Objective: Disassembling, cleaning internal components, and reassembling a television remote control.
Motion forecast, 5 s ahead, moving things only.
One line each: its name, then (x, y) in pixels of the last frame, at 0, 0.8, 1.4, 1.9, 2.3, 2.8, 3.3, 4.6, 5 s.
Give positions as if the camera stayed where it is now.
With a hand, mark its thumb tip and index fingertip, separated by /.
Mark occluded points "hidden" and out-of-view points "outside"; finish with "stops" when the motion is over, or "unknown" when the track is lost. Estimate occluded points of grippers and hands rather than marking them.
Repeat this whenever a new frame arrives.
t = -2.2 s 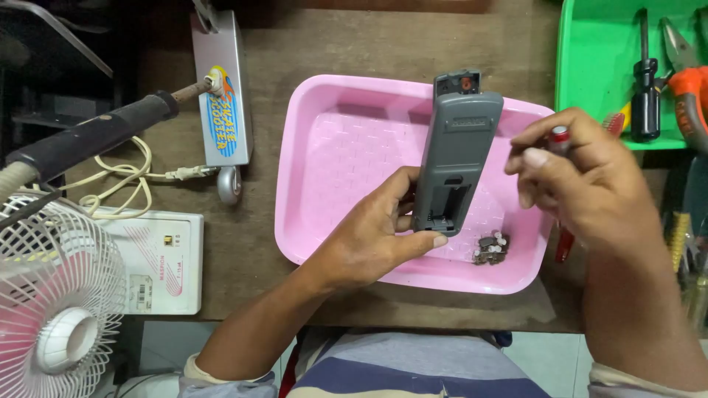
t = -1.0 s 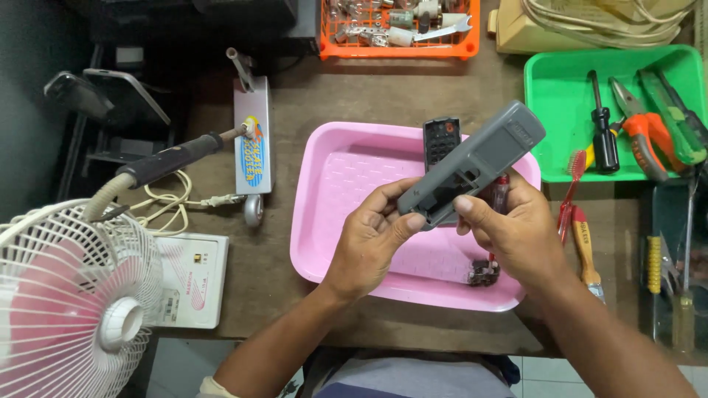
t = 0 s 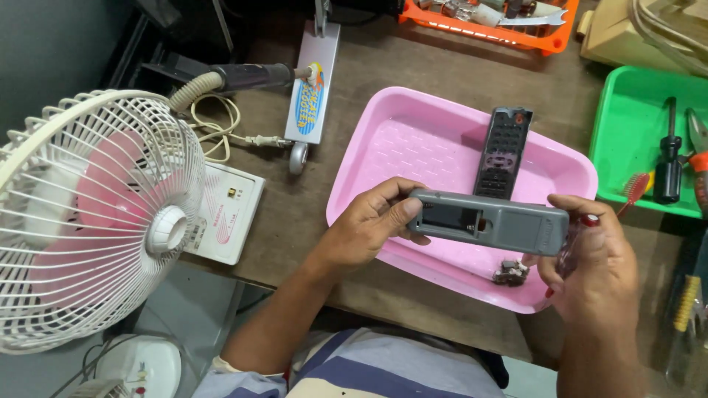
gray remote back shell with green circuit board: (488, 222) (484, 226) (481, 225) (485, 230) (483, 223) (483, 229) (481, 224) (477, 180) (480, 180)
red tester screwdriver with clear handle: (572, 250) (556, 252) (545, 255) (550, 259) (562, 249) (666, 251) (606, 193) (488, 229) (501, 221)
left hand: (417, 203)/(432, 195) (422, 199)/(429, 204) (421, 196)/(418, 207) (423, 202)/(430, 199) (422, 195)/(431, 195) (427, 200)/(436, 200) (426, 200)/(434, 196) (428, 182)/(430, 176) (426, 184)/(433, 172)
right hand: (572, 216)/(559, 203) (555, 226)/(524, 217) (555, 224)/(531, 226) (556, 227)/(529, 227) (568, 210)/(544, 210) outside/(702, 202) (680, 166)/(635, 173) (482, 243)/(490, 221) (516, 235)/(507, 213)

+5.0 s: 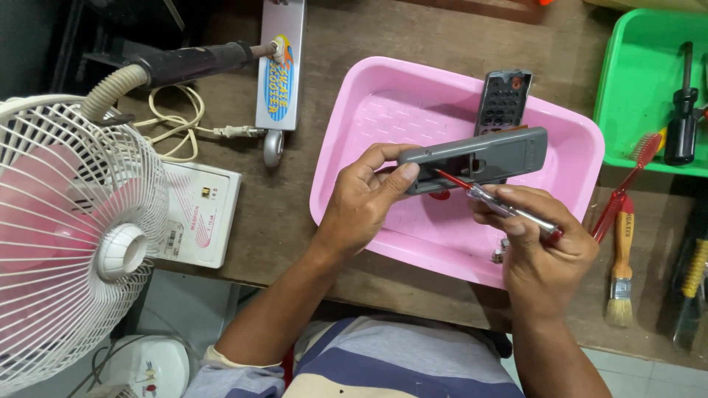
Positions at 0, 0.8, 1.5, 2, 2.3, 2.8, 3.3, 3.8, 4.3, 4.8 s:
gray remote back shell with green circuit board: (472, 160) (481, 165) (482, 168) (480, 169) (482, 170) (486, 195) (483, 182) (483, 186) (492, 218) (500, 245)
red tester screwdriver with clear handle: (498, 206) (504, 206) (507, 213) (506, 223) (588, 265) (656, 302) (546, 243) (487, 235) (641, 294) (556, 227)
left hand: (413, 169)/(421, 154) (415, 174)/(421, 155) (411, 172)/(419, 155) (407, 167)/(417, 153) (405, 168)/(420, 156) (411, 183)/(424, 172) (411, 182)/(420, 170) (414, 184)/(422, 172) (415, 193)/(431, 179) (433, 211)/(448, 197)
right hand: (515, 222)/(504, 195) (529, 218)/(511, 198) (519, 233)/(511, 205) (509, 246)/(510, 220) (692, 311)/(608, 264) outside/(672, 257) (579, 278)/(564, 232) (485, 258)/(500, 229) (706, 301)/(666, 261) (576, 222)/(499, 208)

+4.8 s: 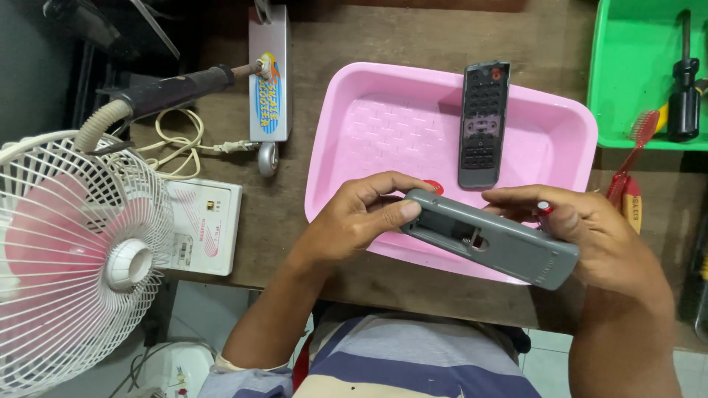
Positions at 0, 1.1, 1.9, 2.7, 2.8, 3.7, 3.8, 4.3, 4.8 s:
gray remote back shell with green circuit board: (488, 238) (454, 210) (453, 236) (460, 222) (460, 222) (434, 226) stops
red tester screwdriver with clear handle: (544, 216) (509, 216) (487, 277) (498, 270) (500, 268) (487, 257) (491, 257) (622, 281) (607, 321)
left hand: (416, 208)/(433, 193) (430, 219)/(439, 171) (412, 256)/(437, 241) (422, 251)/(439, 253) (433, 254)/(434, 250) (426, 266)/(425, 263) (426, 263)/(429, 261) (435, 259)/(438, 257) (433, 254)/(449, 251)
right hand: (558, 210)/(491, 200) (470, 239)/(469, 198) (464, 257)/(466, 225) (478, 246)/(468, 220) (480, 243)/(468, 218) (467, 242)/(451, 216) (463, 241)/(450, 208) outside/(624, 223) (610, 345)/(572, 299)

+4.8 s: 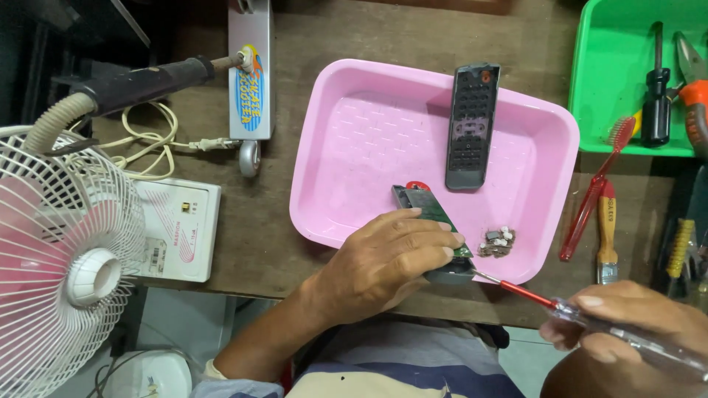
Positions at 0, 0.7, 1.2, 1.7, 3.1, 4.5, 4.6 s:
red tester screwdriver with clear handle: (592, 322) (547, 325) (545, 314) (536, 310) (571, 308) (559, 309) (552, 308)
left hand: (428, 259)/(445, 257) (426, 272)/(453, 253) (429, 272)/(453, 255) (429, 271)/(445, 251) (438, 284)/(444, 251) stops
right hand: (594, 345)/(560, 301) (519, 326)/(523, 297) (523, 312)/(523, 293) (510, 311)/(520, 288) (553, 304)/(552, 283) (540, 310)/(542, 288) (530, 307)/(536, 286)

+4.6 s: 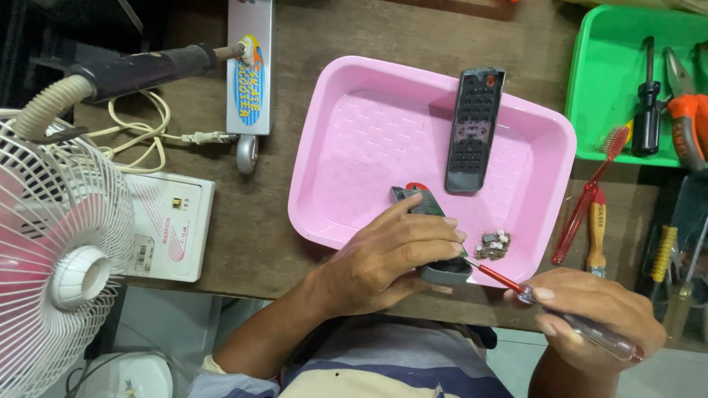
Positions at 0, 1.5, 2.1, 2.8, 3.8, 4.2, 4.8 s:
gray remote back shell with green circuit board: (433, 233) (432, 233) (433, 234) (433, 233) (423, 162) (426, 165) (436, 175)
red tester screwdriver with clear handle: (555, 310) (556, 316) (551, 314) (582, 299) (564, 193) (565, 185) (611, 158)
left hand: (445, 282)/(455, 252) (442, 280)/(453, 253) (440, 275)/(454, 254) (435, 275)/(451, 255) (404, 98)/(415, 97) (388, 102)/(406, 101) (394, 116)/(412, 103)
right hand: (534, 308)/(539, 288) (533, 322)/(538, 296) (530, 323)/(535, 294) (561, 300)/(567, 277) (543, 200)/(550, 177) (549, 188)/(562, 171) (604, 164)/(617, 147)

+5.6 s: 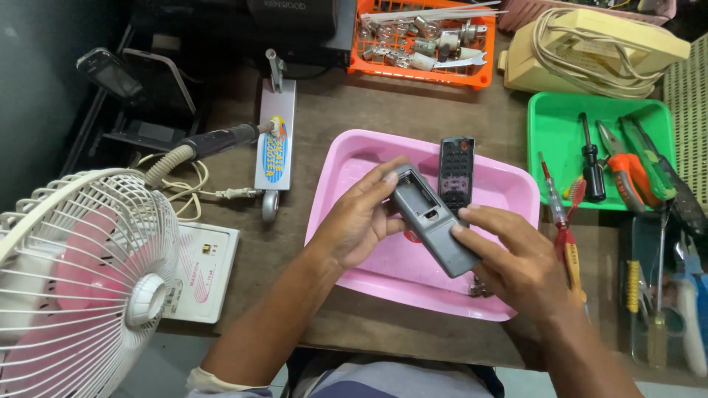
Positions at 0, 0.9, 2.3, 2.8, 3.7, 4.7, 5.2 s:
gray remote back shell with green circuit board: (433, 219) (470, 214) (458, 209) stops
left hand: (393, 177)/(406, 158) (446, 247)/(453, 221) (445, 231)/(454, 218) (438, 233)/(443, 201) (446, 244)/(438, 200) (449, 244)/(440, 203) (452, 246)/(438, 201)
right hand: (462, 252)/(454, 230) (476, 220)/(472, 198) (469, 227)/(460, 200) (467, 232)/(465, 201) (456, 239)/(459, 198) stops

